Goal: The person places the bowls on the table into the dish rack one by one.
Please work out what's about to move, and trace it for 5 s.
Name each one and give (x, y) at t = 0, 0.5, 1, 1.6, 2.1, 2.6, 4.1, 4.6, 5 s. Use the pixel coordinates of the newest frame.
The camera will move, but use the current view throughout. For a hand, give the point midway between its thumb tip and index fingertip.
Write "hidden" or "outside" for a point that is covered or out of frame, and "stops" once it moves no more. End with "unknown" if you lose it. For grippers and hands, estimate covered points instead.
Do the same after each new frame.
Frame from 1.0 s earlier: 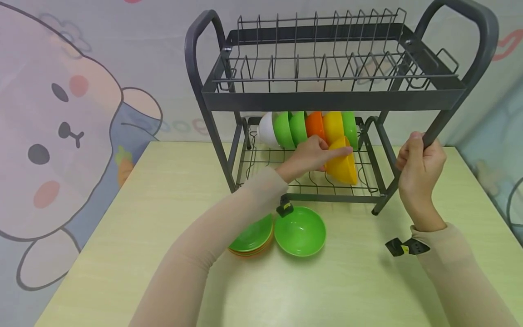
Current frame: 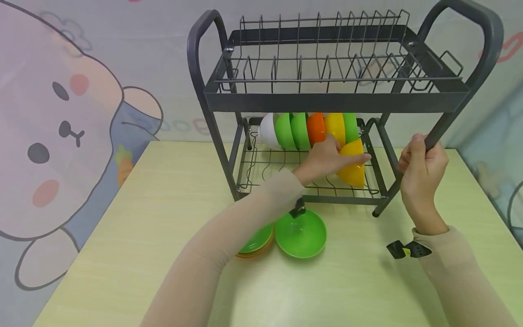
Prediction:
left hand: (345, 154) (348, 156) (348, 155) (348, 156) (344, 154) (336, 159) (326, 174) (314, 175) (309, 177)
right hand: (401, 146) (401, 146) (401, 146) (402, 146) (401, 147) (401, 147) (407, 167) (358, 195) (332, 213)

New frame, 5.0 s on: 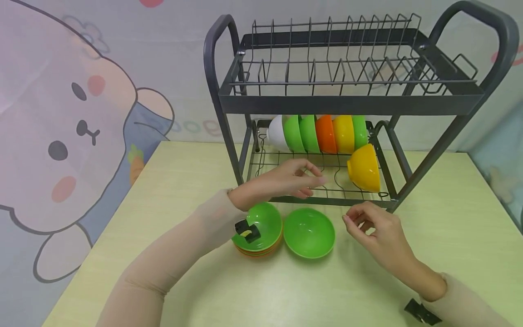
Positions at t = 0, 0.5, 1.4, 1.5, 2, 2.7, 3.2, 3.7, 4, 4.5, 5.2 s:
green plastic bowl: (309, 233) (309, 233) (312, 236) (313, 235) (318, 230) (331, 207) (335, 195) (331, 188) (328, 180) (325, 171) (325, 166)
left hand: (317, 178) (312, 182) (309, 182) (308, 182) (305, 181) (305, 182) (307, 180) (305, 176) (301, 172) (302, 164) (307, 157)
right hand: (340, 215) (325, 223) (323, 225) (323, 224) (329, 219) (345, 198) (350, 187) (351, 183) (362, 183) (419, 164) (417, 137)

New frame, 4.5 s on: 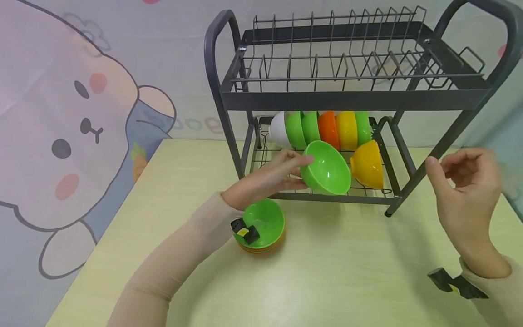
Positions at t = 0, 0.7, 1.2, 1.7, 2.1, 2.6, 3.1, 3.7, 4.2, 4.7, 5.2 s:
green plastic bowl: (326, 168) (327, 163) (329, 162) (336, 163) (338, 163) (338, 163) (343, 163) (349, 165) stops
left hand: (304, 161) (309, 154) (315, 152) (325, 151) (327, 151) (331, 150) (336, 151) (342, 152) stops
right hand: (422, 161) (421, 134) (428, 143) stops

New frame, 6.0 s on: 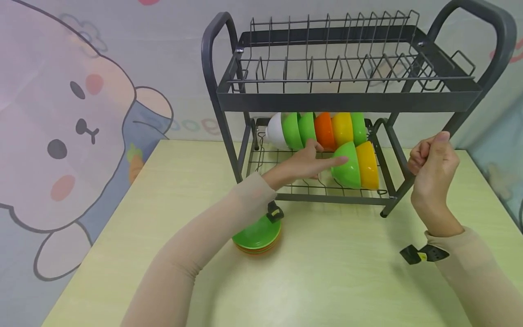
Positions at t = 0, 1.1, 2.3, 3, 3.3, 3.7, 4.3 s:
green plastic bowl: (258, 232) (258, 232) (258, 232) (258, 232) (258, 232) (258, 232) (254, 222)
left hand: (327, 155) (305, 186) (253, 196) (236, 199) (237, 203) stops
right hand: (420, 145) (419, 144) (441, 154) (411, 178) (392, 184) (358, 196) (323, 209)

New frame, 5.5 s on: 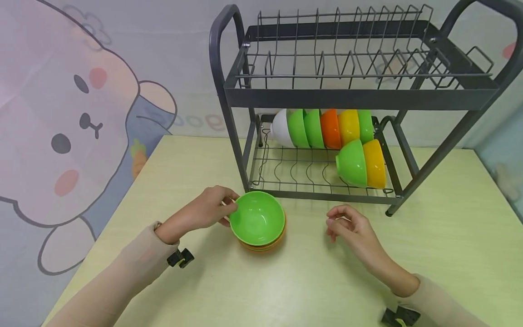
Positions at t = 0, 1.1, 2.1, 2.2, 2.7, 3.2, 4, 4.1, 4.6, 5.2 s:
green plastic bowl: (257, 218) (253, 210) (256, 212) (255, 212) (250, 216) (255, 214) (274, 200) (276, 199) (295, 191) (308, 173)
left hand: (237, 201) (234, 193) (239, 194) (238, 195) (239, 195) (239, 193) (254, 187) (257, 185) (274, 180) (292, 161)
right hand: (322, 215) (340, 212) (354, 210) (354, 210) (356, 209) (373, 204) (425, 161) (424, 157) (426, 146) (428, 149)

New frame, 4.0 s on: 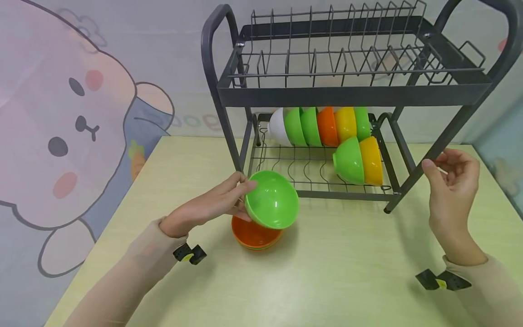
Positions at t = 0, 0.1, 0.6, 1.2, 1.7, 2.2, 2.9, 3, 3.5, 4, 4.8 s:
green plastic bowl: (272, 200) (274, 198) (292, 190) (305, 171) (311, 164) (315, 160) (322, 160) (323, 161) (325, 161) (328, 162) (331, 162)
left hand: (252, 187) (254, 185) (271, 179) (288, 160) (298, 153) (309, 150) (312, 142) (312, 141) (317, 141) (320, 142) (324, 148)
right hand: (422, 157) (421, 153) (422, 142) (424, 145) (425, 145) (425, 145) (426, 145) (426, 145) (425, 145) (424, 146) (421, 146)

